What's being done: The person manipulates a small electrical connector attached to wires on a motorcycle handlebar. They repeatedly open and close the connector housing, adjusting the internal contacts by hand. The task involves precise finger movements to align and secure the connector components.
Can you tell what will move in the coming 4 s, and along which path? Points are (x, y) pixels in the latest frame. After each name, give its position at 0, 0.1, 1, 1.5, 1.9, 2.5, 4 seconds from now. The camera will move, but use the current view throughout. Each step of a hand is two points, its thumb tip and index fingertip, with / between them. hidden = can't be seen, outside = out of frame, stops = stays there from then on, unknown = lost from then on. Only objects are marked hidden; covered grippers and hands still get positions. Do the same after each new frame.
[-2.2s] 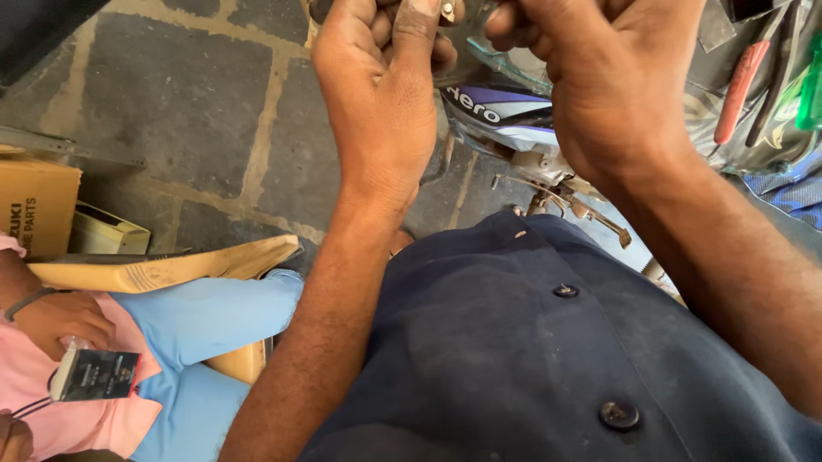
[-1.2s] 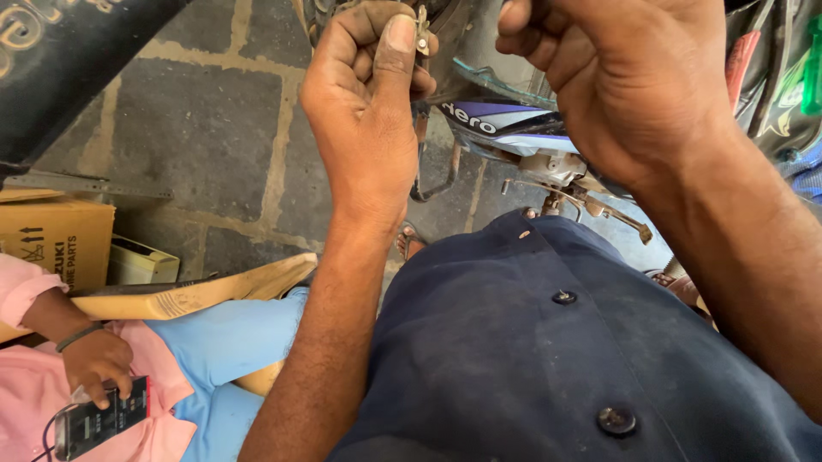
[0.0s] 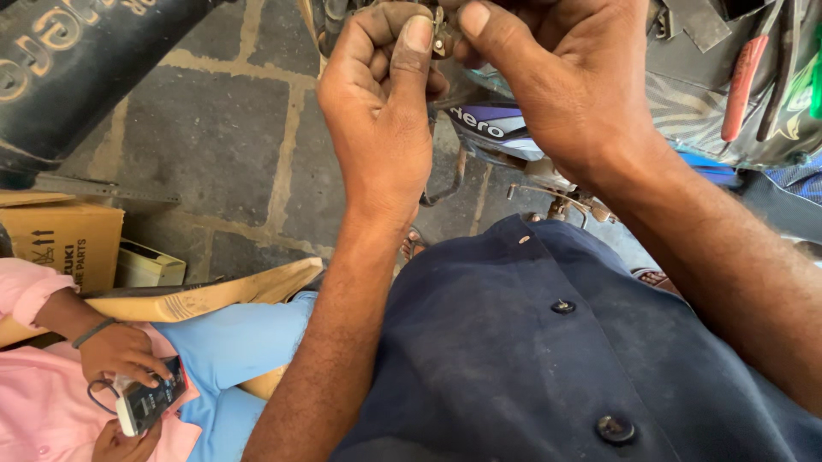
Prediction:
small metal electrical contact with wires: (438, 35) (441, 36) (436, 41) (447, 43) (460, 35) (454, 42) (449, 49)
left hand: (418, 24)/(430, 39) (420, 25)/(431, 38) (415, 28)/(429, 48) (429, 27)/(441, 52) (438, 22)/(455, 44) (434, 25)/(449, 47) (430, 41)/(441, 51)
right hand: (470, 5)/(466, 8) (473, 4)/(470, 11) (491, 7)/(479, 10) (463, 35)/(474, 31) (475, 26)/(484, 26) (468, 37)/(477, 12) (466, 45)/(465, 38)

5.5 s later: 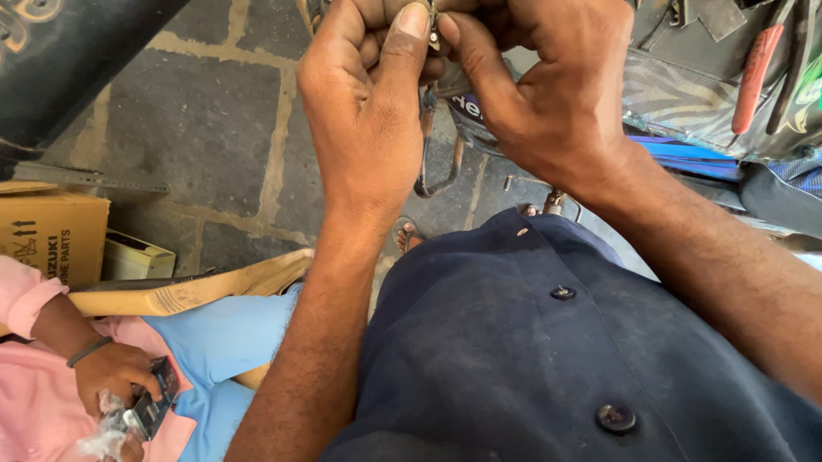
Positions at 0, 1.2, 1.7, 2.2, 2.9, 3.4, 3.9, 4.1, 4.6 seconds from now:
small metal electrical contact with wires: (434, 30) (439, 13) (462, 18) (501, 10) outside outside outside outside outside
left hand: (413, 10)/(426, 23) (414, 2)/(428, 13) (442, 6)/(455, 17) outside/(500, 4) outside outside outside outside outside
right hand: (466, 25)/(456, 16) (461, 6)/(451, 6) (481, 1)/(475, 3) (521, 12)/(510, 8) outside outside outside outside outside

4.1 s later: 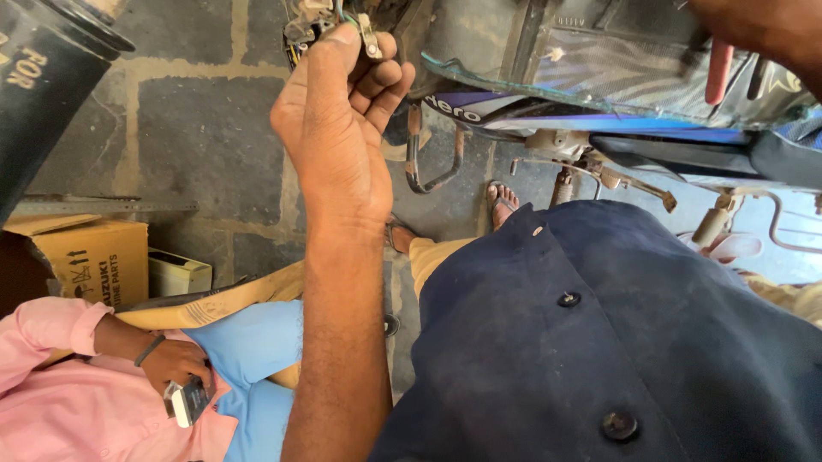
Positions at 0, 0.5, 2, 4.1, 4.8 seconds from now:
small metal electrical contact with wires: (369, 36) (366, 47) (343, 42) (339, 51) (362, 9)
left hand: (341, 37)/(365, 40) (338, 46)/(363, 50) (324, 36)/(342, 44) (311, 49)/(332, 45) (331, 13)/(357, 11)
right hand: (647, 2)/outside outside (349, 64)/(360, 50) unknown

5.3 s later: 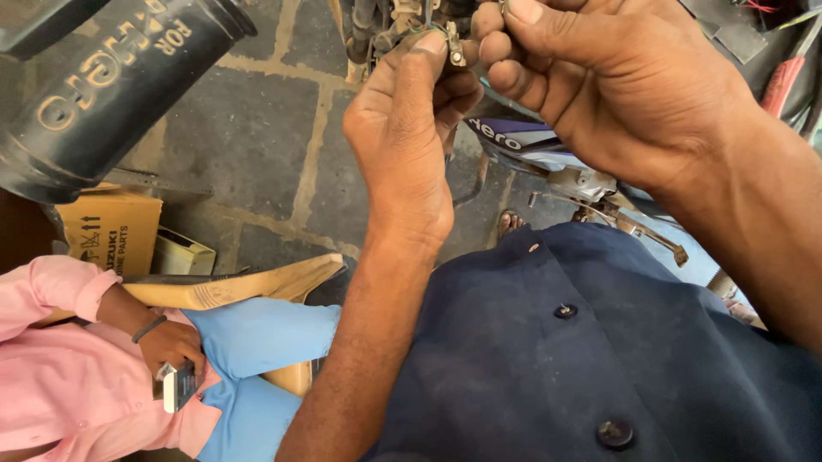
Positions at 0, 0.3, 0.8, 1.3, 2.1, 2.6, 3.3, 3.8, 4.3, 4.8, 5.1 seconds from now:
small metal electrical contact with wires: (455, 46) (453, 41) (456, 39) (457, 41) (463, 37) (461, 36) (460, 39) (449, 42) (442, 51) (449, 62) (448, 58)
left hand: (426, 46)/(448, 50) (422, 42)/(444, 43) (426, 41)/(450, 43) (429, 41)/(450, 47) (432, 39)/(460, 33) (430, 38)/(455, 40) (434, 38)/(459, 39) (425, 44)/(442, 40) (421, 47)/(444, 52) stops
right hand: outside/(501, 12) outside/(490, 5) outside outside/(472, 2) (508, 30)/(495, 17) (510, 32)/(497, 23) (501, 41)/(509, 37) (483, 45)/(497, 25) (470, 49)/(489, 23) (473, 60)/(469, 46) (477, 67)/(468, 54)

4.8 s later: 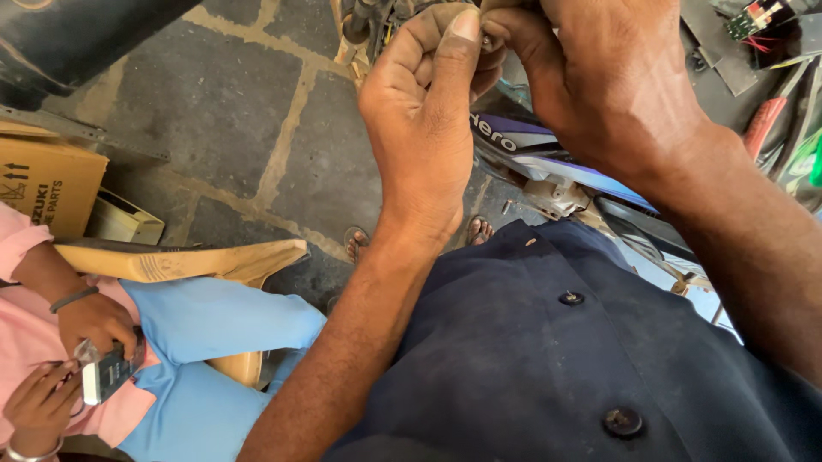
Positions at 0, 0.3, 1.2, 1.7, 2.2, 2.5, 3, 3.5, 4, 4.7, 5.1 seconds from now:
small metal electrical contact with wires: (487, 37) (488, 32) (490, 24) (489, 22) (476, 25) (490, 25) outside outside outside outside (680, 1)
left hand: (462, 23)/(486, 33) (459, 22)/(486, 31) (460, 15)/(491, 20) (459, 13)/(491, 24) (449, 18)/(477, 23) (463, 13)/(487, 24) outside outside outside outside outside
right hand: (513, 39)/(514, 21) (517, 47)/(513, 30) (533, 10)/(527, 24) (524, 14)/(521, 14) (515, 23)/(507, 19) (519, 32)/(515, 28) outside outside outside (714, 3)/outside (708, 16)/(712, 3)

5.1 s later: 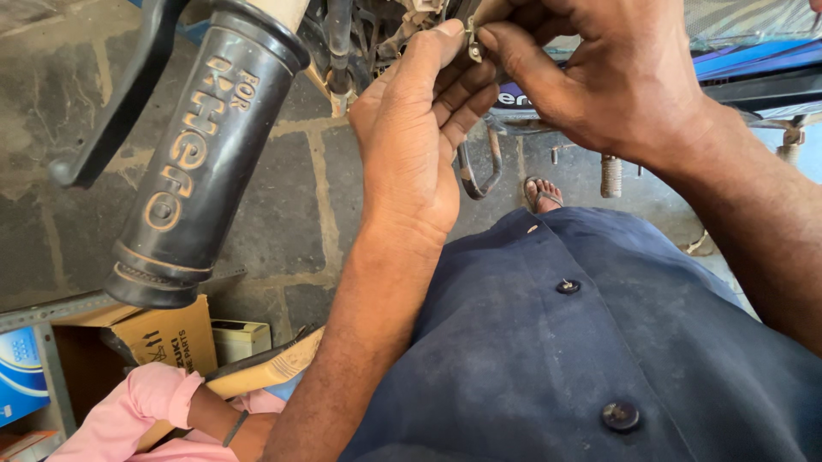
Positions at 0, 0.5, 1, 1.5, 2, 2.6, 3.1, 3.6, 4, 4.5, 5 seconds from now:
small metal electrical contact with wires: (473, 42) (482, 48) (481, 45) (485, 43) (486, 51) (487, 53) (497, 47) (491, 49) (487, 60) (488, 66) (475, 80)
left hand: (440, 38)/(463, 42) (449, 44)/(473, 43) (451, 37)/(472, 32) (458, 36)/(475, 32) (457, 47)/(474, 41) (458, 49)/(476, 44) (463, 44)/(485, 39) (456, 45)/(477, 42) (456, 52)/(478, 55) (455, 63)/(480, 59) (439, 73)/(464, 73)
right hand: (501, 38)/(495, 31) (509, 45)/(503, 37) (508, 31)/(500, 32) (510, 30)/(500, 23) (502, 38)/(499, 32) (515, 60)/(515, 42) (523, 52)/(529, 40) (519, 39)/(520, 27) (513, 48)/(510, 33) (517, 63)/(520, 45) (502, 82)/(507, 67)

